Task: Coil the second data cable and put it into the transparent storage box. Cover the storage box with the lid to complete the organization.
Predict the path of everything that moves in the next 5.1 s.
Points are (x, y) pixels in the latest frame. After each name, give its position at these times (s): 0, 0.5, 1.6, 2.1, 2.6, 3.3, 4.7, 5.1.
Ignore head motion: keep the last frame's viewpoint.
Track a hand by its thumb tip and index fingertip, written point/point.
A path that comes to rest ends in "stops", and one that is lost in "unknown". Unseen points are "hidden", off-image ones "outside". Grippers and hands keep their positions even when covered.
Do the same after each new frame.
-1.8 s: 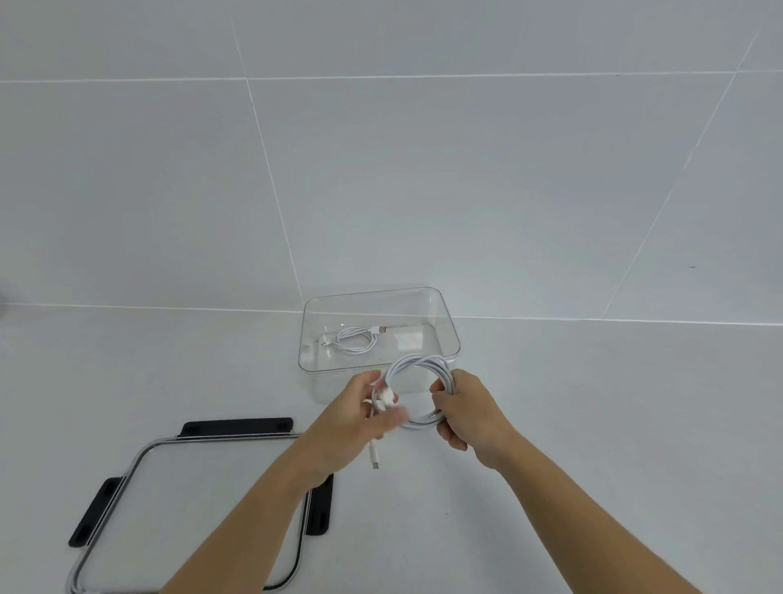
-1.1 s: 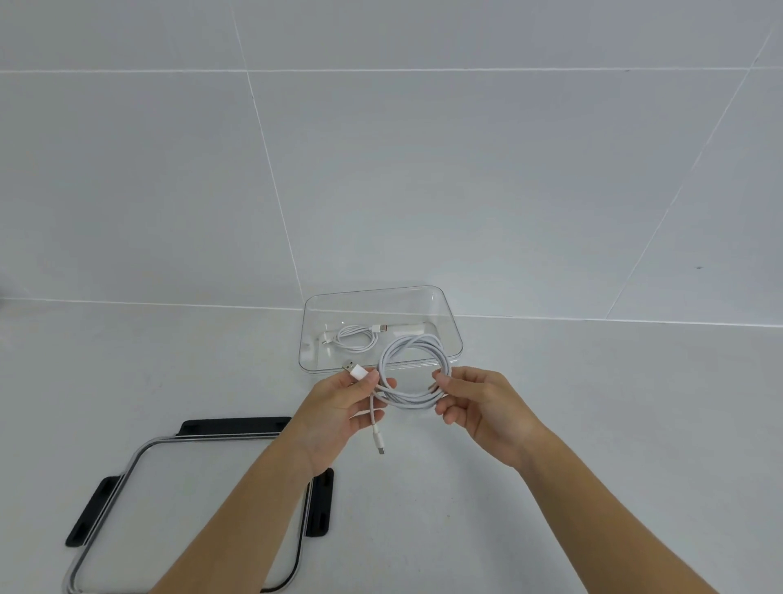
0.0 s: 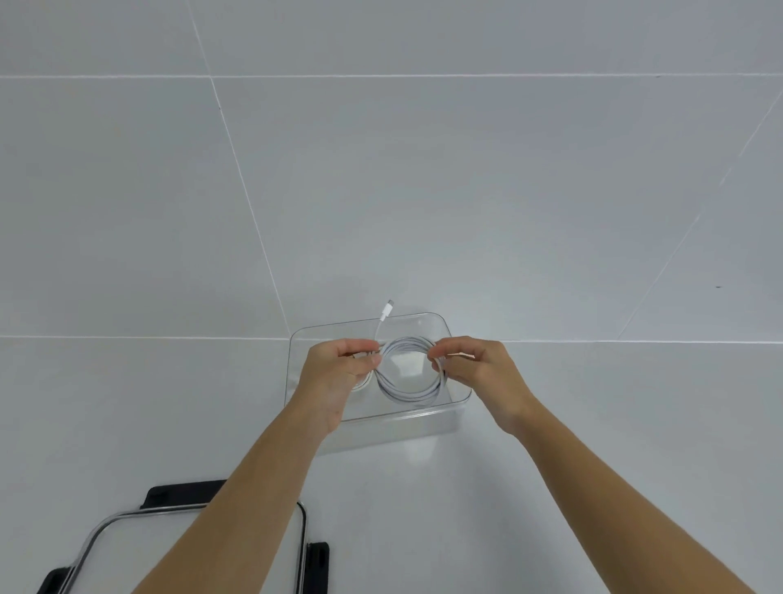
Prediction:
larger coiled white data cable: (409, 370) (412, 369) (416, 387) (417, 382) (417, 379) stops
clear lid with black latches: (171, 581) (171, 581) (171, 581) (171, 581) (171, 581) (171, 581) (260, 537) (265, 537)
left hand: (380, 361)/(379, 348) (389, 358)/(386, 346) (395, 355)/(401, 358) (391, 349)/(387, 358) (390, 349)/(388, 362) (369, 319)/(363, 313) outside outside
right hand: (439, 364)/(427, 356) (439, 357)/(423, 338) (422, 350)/(416, 348) (423, 351)/(416, 347) (423, 343)/(416, 344) (431, 310)/(433, 317) (290, 576)/(339, 556) (325, 575)/(330, 578)

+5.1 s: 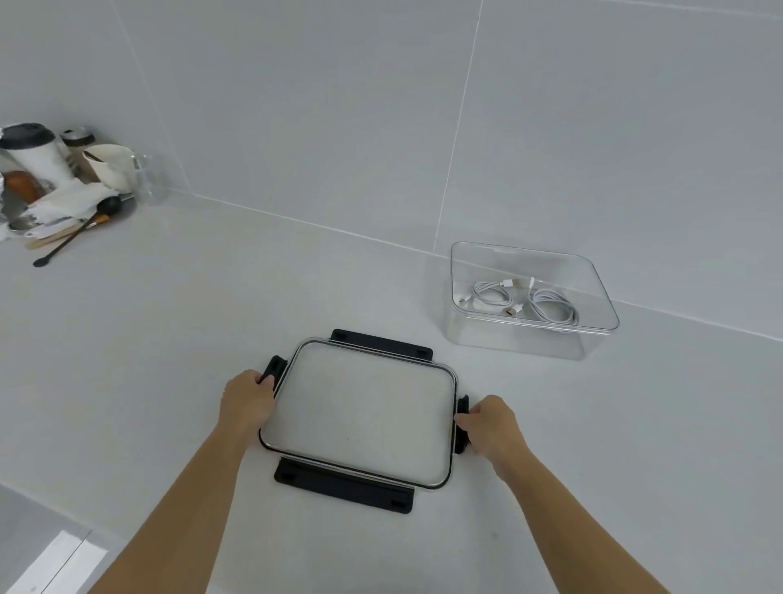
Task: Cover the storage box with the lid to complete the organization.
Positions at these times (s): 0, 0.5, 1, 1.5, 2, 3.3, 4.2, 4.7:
clear lid with black latches: (360, 414) (374, 390) (420, 317) (473, 328) (535, 289) (525, 285) (527, 289) (526, 291)
left hand: (265, 377)/(267, 395) (281, 370)/(283, 367) (293, 321)/(311, 308) (362, 289)/(348, 291) (429, 269)/(436, 266) (448, 263)/(450, 273) (439, 271)/(447, 275) (437, 271)/(445, 278)
right hand: (464, 424)/(477, 421) (492, 395)/(486, 389) (562, 341)/(563, 336) (627, 315)/(631, 346) (662, 303)/(665, 300) (607, 283)/(613, 287) (614, 287)/(615, 286) (615, 291)/(610, 289)

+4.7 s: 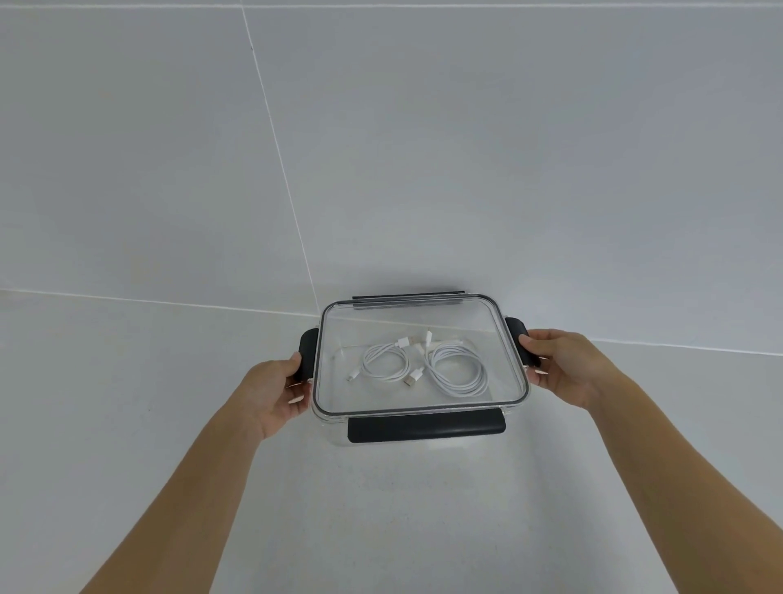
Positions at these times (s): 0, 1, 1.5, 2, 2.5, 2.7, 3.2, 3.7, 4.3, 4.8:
left hand: (304, 357)/(314, 364) (315, 356)/(317, 369) (325, 354)/(318, 367) (323, 353)/(319, 374) (333, 347)/(326, 364) (336, 348)/(323, 364) (329, 334)/(297, 323) (429, 321)/(420, 291) (456, 361)/(454, 322) (445, 427)/(438, 398)
right hand: (516, 342)/(512, 338) (500, 344)/(495, 346) (494, 348)/(506, 365) (496, 347)/(498, 358) (496, 332)/(494, 353) (500, 332)/(494, 351) (497, 342)/(495, 343) (500, 340)/(497, 340) (482, 335)/(499, 370) (483, 334)/(498, 358)

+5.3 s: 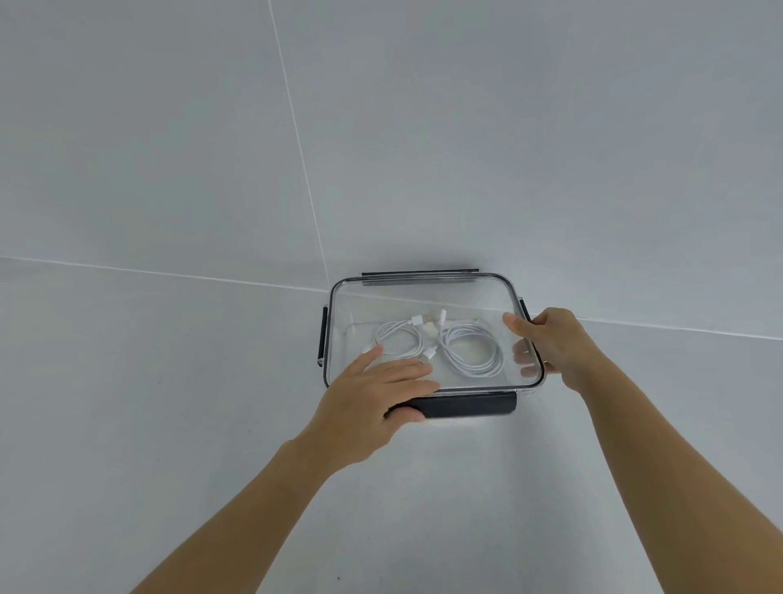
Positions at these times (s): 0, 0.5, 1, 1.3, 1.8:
right hand: (502, 313)/(519, 338) (501, 315)/(523, 335) (447, 274)/(451, 268) (426, 273)/(438, 290) (445, 260)/(449, 254)

